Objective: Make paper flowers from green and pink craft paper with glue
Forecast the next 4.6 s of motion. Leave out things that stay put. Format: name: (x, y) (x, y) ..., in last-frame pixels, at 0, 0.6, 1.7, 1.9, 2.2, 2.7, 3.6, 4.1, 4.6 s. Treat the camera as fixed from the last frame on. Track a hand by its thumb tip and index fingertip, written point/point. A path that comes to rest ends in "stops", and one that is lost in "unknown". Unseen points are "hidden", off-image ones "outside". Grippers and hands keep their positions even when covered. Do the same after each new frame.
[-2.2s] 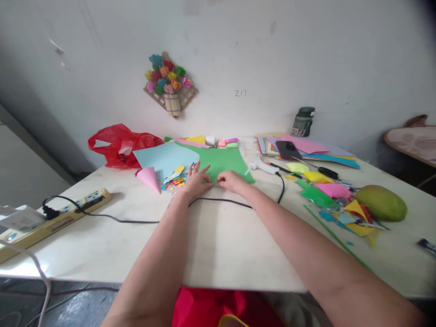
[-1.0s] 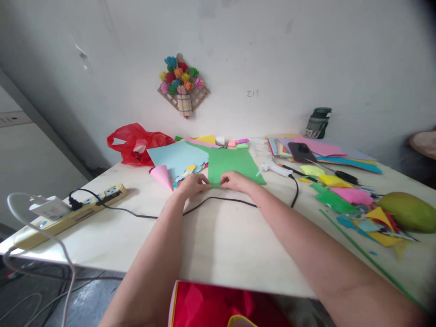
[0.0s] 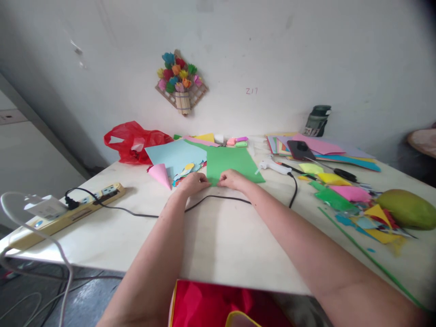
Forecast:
left hand: (210, 184)/(207, 185) (209, 184)/(206, 169) (216, 182)/(207, 171) (216, 182)/(207, 171) (214, 181)/(207, 173) (216, 176)/(212, 160) (219, 180)/(218, 167) (221, 182)/(226, 177) (227, 183)/(226, 183)
right hand: (218, 185)/(220, 185) (218, 186)/(221, 183) (224, 185)/(228, 185) (226, 185)/(230, 185) (227, 185)/(230, 183) (227, 185)/(230, 183) (229, 185)/(231, 185) (229, 184)/(230, 185) (236, 184)/(232, 184)

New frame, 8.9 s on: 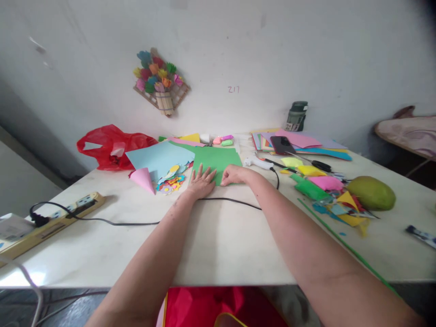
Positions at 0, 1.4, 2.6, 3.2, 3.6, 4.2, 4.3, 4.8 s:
green paper sheet: (217, 163) (215, 164) (215, 165) (215, 166) (214, 166) (211, 162) (208, 160) (207, 157)
left hand: (215, 182)/(216, 171) (209, 184)/(206, 186) (208, 185)/(201, 170) (192, 176)/(183, 181) (198, 181)/(190, 182) (198, 179)/(193, 176) (198, 178)/(192, 175) (194, 171)/(190, 169)
right hand: (222, 186)/(223, 185) (219, 186)/(219, 186) (214, 185)/(220, 180) (214, 185)/(218, 169) (214, 184)/(218, 168) (213, 177)/(218, 165) (214, 169)/(218, 164) (202, 169)/(201, 178)

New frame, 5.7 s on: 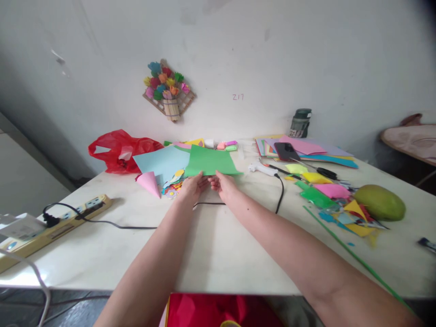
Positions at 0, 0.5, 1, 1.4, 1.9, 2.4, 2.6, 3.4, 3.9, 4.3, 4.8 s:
left hand: (204, 173)/(206, 174) (207, 173)/(209, 175) (204, 173)/(206, 173) (203, 174)/(204, 173) (207, 173)/(209, 173) (211, 175)/(211, 175) (210, 174)/(210, 173) (212, 174)/(212, 173) stops
right hand: (216, 172)/(215, 175) (217, 170)/(217, 174) (222, 168)/(223, 172) (224, 169)/(224, 173) (218, 172)/(219, 175) (216, 173)/(217, 176) (221, 170)/(220, 174) (229, 167)/(231, 171) stops

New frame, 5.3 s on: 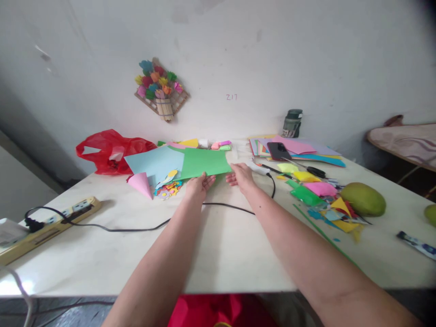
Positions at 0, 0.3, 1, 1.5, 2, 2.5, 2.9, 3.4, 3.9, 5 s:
left hand: (205, 173)/(205, 173) (206, 175)/(207, 173) (207, 175)/(207, 173) (219, 174)/(217, 183) (213, 183)/(214, 183) (213, 185)/(209, 185) (221, 188)/(218, 186) (220, 186)/(218, 187) (220, 186)/(218, 186) (208, 178)/(205, 164)
right hand: (231, 165)/(231, 166) (224, 174)/(228, 174) (224, 176)/(230, 179) (229, 178)/(232, 181) (229, 184)/(234, 186) (230, 185)/(231, 184) (233, 184)/(233, 185) (233, 186)/(233, 186) (233, 186)/(236, 185) (219, 184)/(215, 183)

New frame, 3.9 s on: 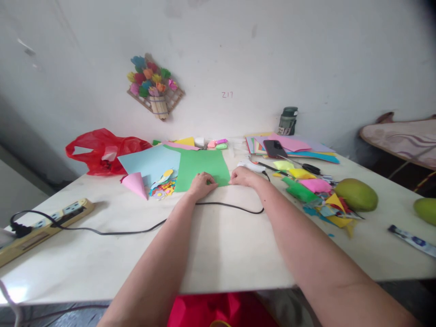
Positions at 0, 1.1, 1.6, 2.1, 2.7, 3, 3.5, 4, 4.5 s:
pink paper cone with red flower: (134, 183) (134, 183) (132, 179) (153, 166) (184, 146) (207, 154) (217, 156) (223, 154) (224, 157)
left hand: (217, 185)/(215, 185) (204, 177)/(201, 162) (148, 184)/(124, 179) unknown
right hand: (230, 185)/(232, 184) (215, 183)/(212, 181) (214, 185)/(212, 183) (213, 181)/(210, 180) (216, 180)/(212, 181) (210, 165)/(209, 161) (211, 167)/(211, 162) (216, 166)/(217, 160) (218, 165)/(212, 162)

